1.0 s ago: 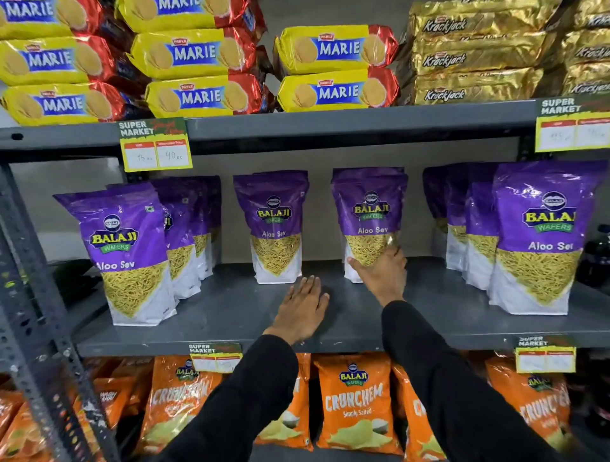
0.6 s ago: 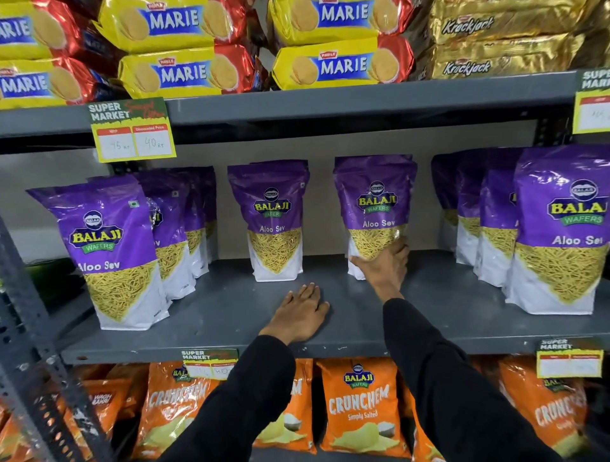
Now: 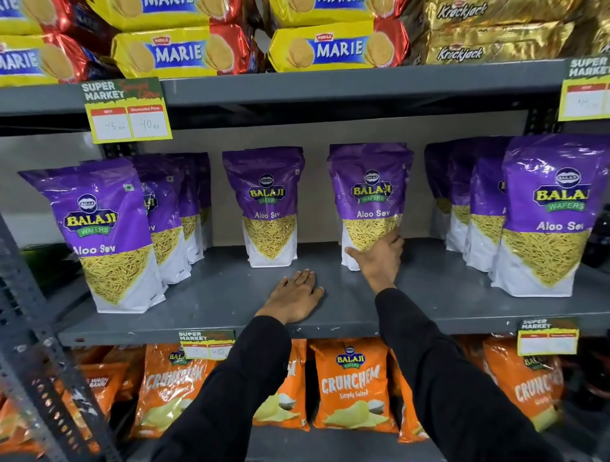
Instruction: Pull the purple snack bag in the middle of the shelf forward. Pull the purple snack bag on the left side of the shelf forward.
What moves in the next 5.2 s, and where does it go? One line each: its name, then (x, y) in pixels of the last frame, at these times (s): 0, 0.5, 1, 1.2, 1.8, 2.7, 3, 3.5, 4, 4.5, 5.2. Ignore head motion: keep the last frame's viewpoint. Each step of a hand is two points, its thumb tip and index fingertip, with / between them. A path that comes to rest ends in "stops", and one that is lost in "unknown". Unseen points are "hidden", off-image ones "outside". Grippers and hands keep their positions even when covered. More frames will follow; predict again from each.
purple Balaji Aloo Sev snack bag: (371, 210) (382, 217) (394, 217) (391, 224) (382, 222) (387, 221) stops
purple Balaji Aloo Sev snack bag: (267, 209) (267, 209) (267, 209) (267, 209) (267, 209) (267, 209) (267, 209) (259, 207) (263, 207) (262, 213) (249, 232)
left hand: (320, 288)/(311, 270) (318, 287)/(310, 272) (320, 284)/(313, 274) (317, 288)/(312, 278) (317, 288)/(311, 279) (317, 289)/(312, 281) (293, 297)/(289, 281) (211, 288)/(210, 285) (211, 294)/(213, 283) (210, 293)/(212, 278) (212, 296)/(211, 287)
right hand: (345, 251)/(399, 233) (352, 268)/(415, 245) (363, 273)/(429, 248) (361, 277)/(427, 255) (353, 273)/(419, 253) (357, 276)/(422, 254) (341, 296)/(357, 278) (238, 247)/(290, 231) (242, 251)/(297, 234) (238, 260)/(288, 248) (222, 294)/(288, 273)

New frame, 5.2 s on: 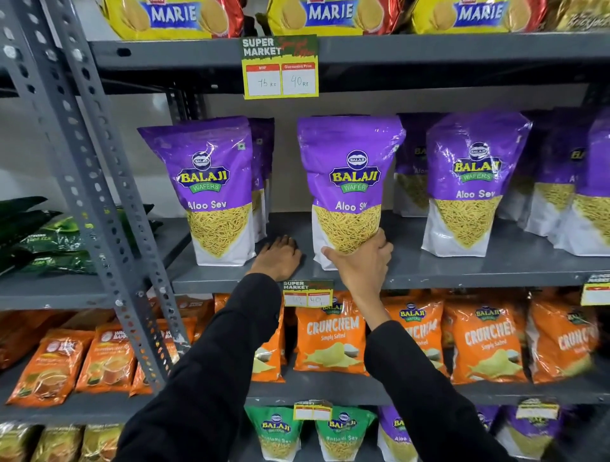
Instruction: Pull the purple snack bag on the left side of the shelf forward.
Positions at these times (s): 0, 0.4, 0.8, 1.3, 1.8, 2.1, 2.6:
right hand: (322, 248)/(378, 232) (323, 247)/(384, 232) (321, 250)/(382, 227) (317, 242)/(376, 224) stops

